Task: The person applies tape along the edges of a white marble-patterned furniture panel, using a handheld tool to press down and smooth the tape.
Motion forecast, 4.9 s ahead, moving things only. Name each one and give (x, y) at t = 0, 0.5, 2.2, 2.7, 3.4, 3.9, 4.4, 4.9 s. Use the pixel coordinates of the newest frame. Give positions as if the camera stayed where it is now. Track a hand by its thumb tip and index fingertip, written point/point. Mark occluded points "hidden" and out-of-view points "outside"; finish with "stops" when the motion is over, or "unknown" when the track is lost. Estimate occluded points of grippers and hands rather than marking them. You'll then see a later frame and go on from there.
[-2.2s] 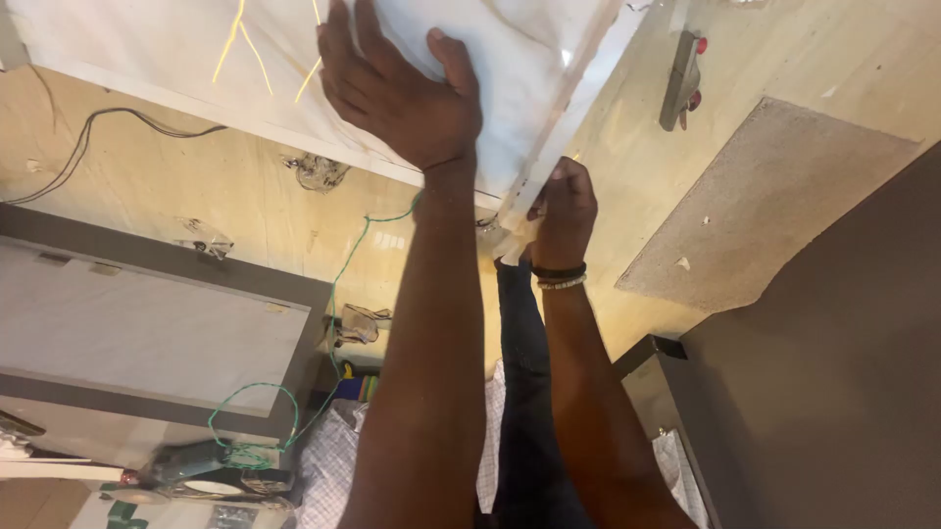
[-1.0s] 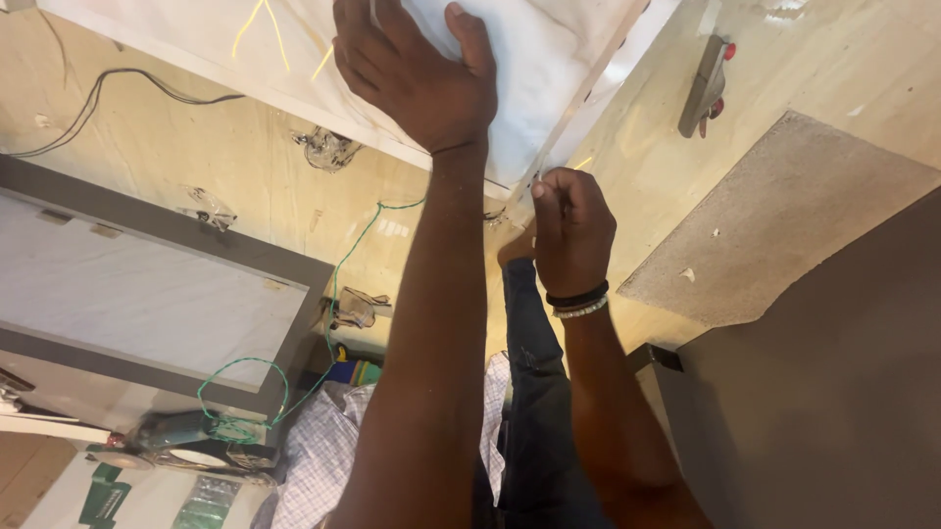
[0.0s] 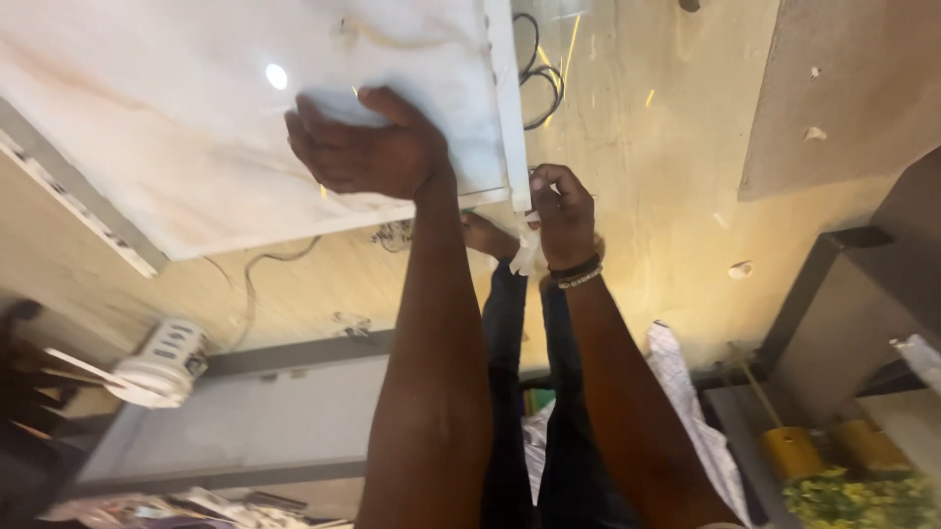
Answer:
crumpled masking tape strips: (523, 253) (540, 248) (542, 267) (632, 126) outside outside outside outside
left hand: (354, 91)/(298, 102) (364, 94)/(302, 103) (316, 73)/(255, 83) (328, 69)/(268, 67) (427, 77)/(374, 63) (549, 75)/(515, 43) (558, 48)/(520, 31) (582, 48)/(539, 20)
right hand: (536, 181)/(533, 182) (542, 185)/(535, 183) (538, 216)/(545, 212) (470, 96)/(466, 88) outside outside outside unknown

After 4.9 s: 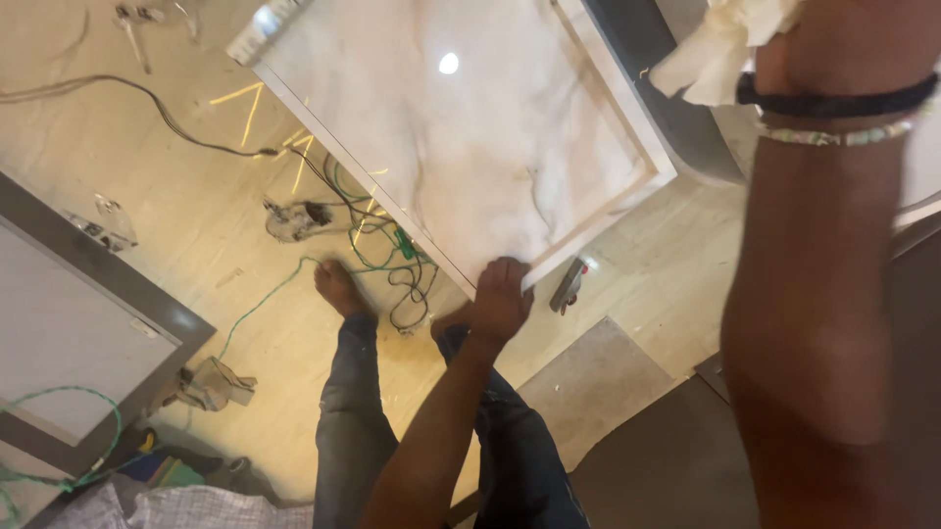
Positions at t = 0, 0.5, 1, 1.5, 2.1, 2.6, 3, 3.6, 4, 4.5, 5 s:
crumpled masking tape strips: (720, 51) (503, 138) (341, 202) (457, 135) (583, 62) (595, 60) (578, 63) (550, 69) (538, 92) (598, 118) (659, 146)
left hand: (533, 293)/(527, 267) (324, 277)/(321, 258) (154, 201)/(160, 187) (448, 114)/(443, 106) (521, 18)/(520, 26) (551, 4)/(540, 19) outside (424, 25)/(436, 28) (458, 33)/(457, 44) (450, 38)/(452, 44) (557, 191)/(549, 185)
right hand: (781, 2)/(769, 17) outside (320, 203)/(337, 208) (618, 34)/(627, 60) (565, 36)/(576, 65) (583, 30)/(590, 56) (585, 10)/(593, 31) (536, 47)/(548, 69) (518, 67)/(534, 92) (518, 67)/(537, 96) (726, 58)/(696, 93)

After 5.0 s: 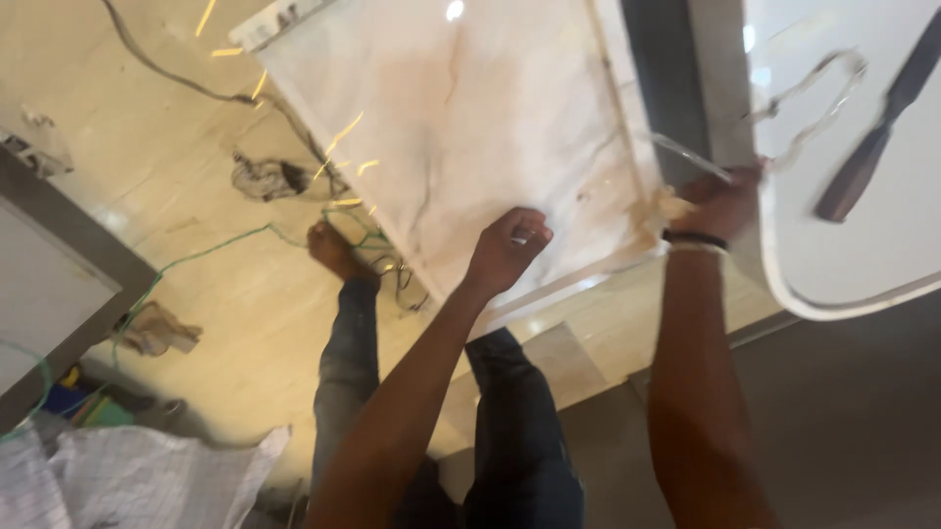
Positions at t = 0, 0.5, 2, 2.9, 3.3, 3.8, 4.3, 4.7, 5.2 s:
crumpled masking tape strips: (657, 213) (472, 335) hidden hidden (614, 478) outside hidden hidden hidden
left hand: (547, 233)/(537, 220) (469, 290)/(478, 289) (598, 361)/(601, 351) (546, 405)/(540, 381) outside/(414, 524) outside (227, 219)/(218, 203) outside outside
right hand: (749, 151)/(709, 173) (489, 335)/(482, 307) (718, 282)/(716, 285) (697, 433)/(694, 431) (615, 461)/(618, 460) outside (411, 179)/(416, 165) outside outside

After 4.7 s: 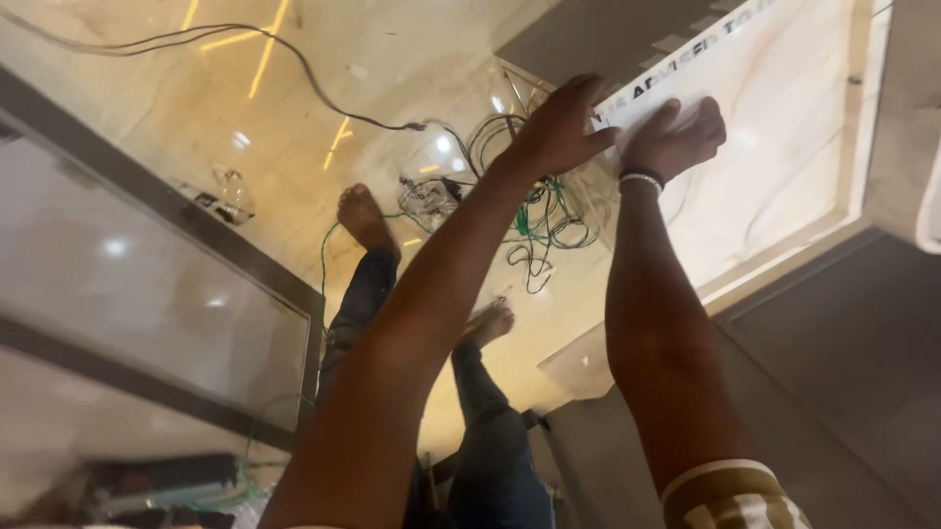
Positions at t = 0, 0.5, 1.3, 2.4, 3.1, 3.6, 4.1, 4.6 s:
left hand: (619, 136)/(605, 83) (613, 118)/(607, 84) (587, 99)/(573, 93) (605, 84)/(609, 29) (607, 54)/(605, 44) (590, 104)/(589, 86) (650, 84)/(648, 80) (605, 68)/(586, 56)
right hand: (671, 109)/(705, 104) (665, 96)/(700, 96) (653, 99)/(700, 100) (655, 76)/(680, 61) (653, 66)/(667, 75) (635, 64)/(652, 68) (647, 93)/(629, 75) (650, 109)/(655, 111)

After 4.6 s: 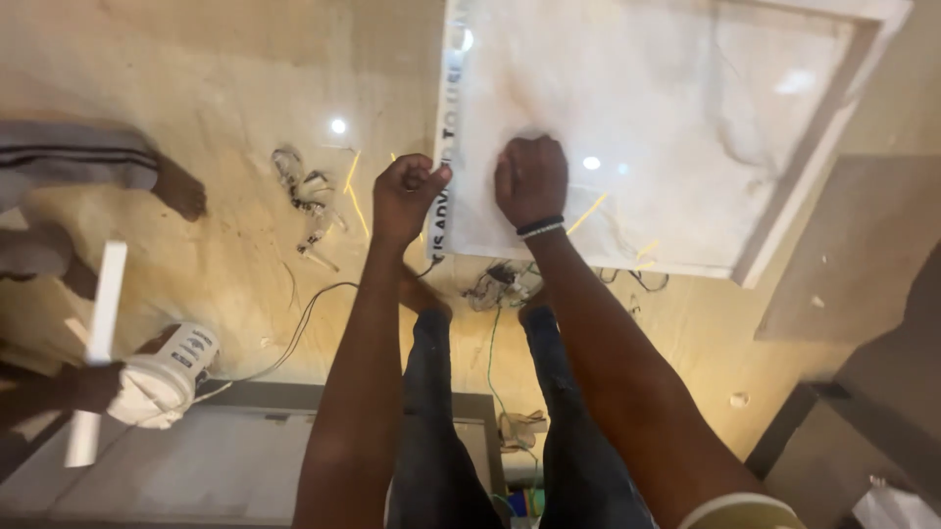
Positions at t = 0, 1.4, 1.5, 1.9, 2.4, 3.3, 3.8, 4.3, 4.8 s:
left hand: (445, 172)/(433, 172) (480, 167)/(448, 144) (471, 161)/(447, 140) (451, 165)/(431, 161) (447, 177)/(439, 178) (438, 138)/(422, 116) (422, 130)/(420, 124) (507, 193)/(509, 192) (412, 99)/(419, 80)
right hand: (505, 160)/(511, 156) (542, 123)/(540, 103) (529, 123)/(530, 103) (493, 123)/(506, 107) (495, 123)/(508, 107) (495, 123)/(505, 107) (482, 121)/(500, 104) (485, 121)/(501, 105) (485, 125)/(501, 116)

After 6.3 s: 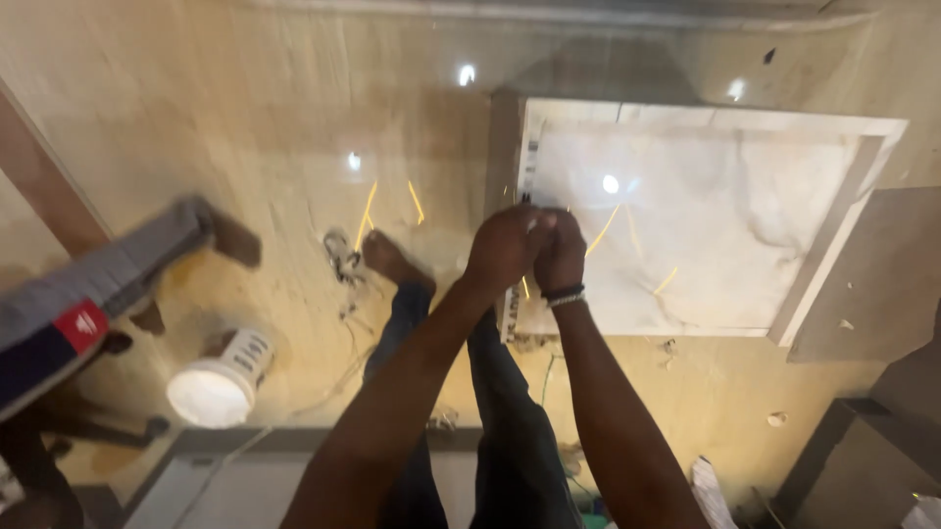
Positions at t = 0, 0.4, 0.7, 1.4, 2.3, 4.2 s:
small white flat piece: (535, 223) (589, 232) (592, 211) (581, 205) (568, 212) hidden
left hand: (547, 222)/(544, 216) (519, 201)/(491, 174) (525, 201)/(500, 191) (514, 207)/(493, 196) (526, 206)/(516, 203) (583, 190)/(582, 175)
right hand: (544, 221)/(541, 212) (611, 233)/(610, 223) (591, 213)/(592, 201) (583, 205)/(581, 193) (582, 213)/(578, 203) unknown

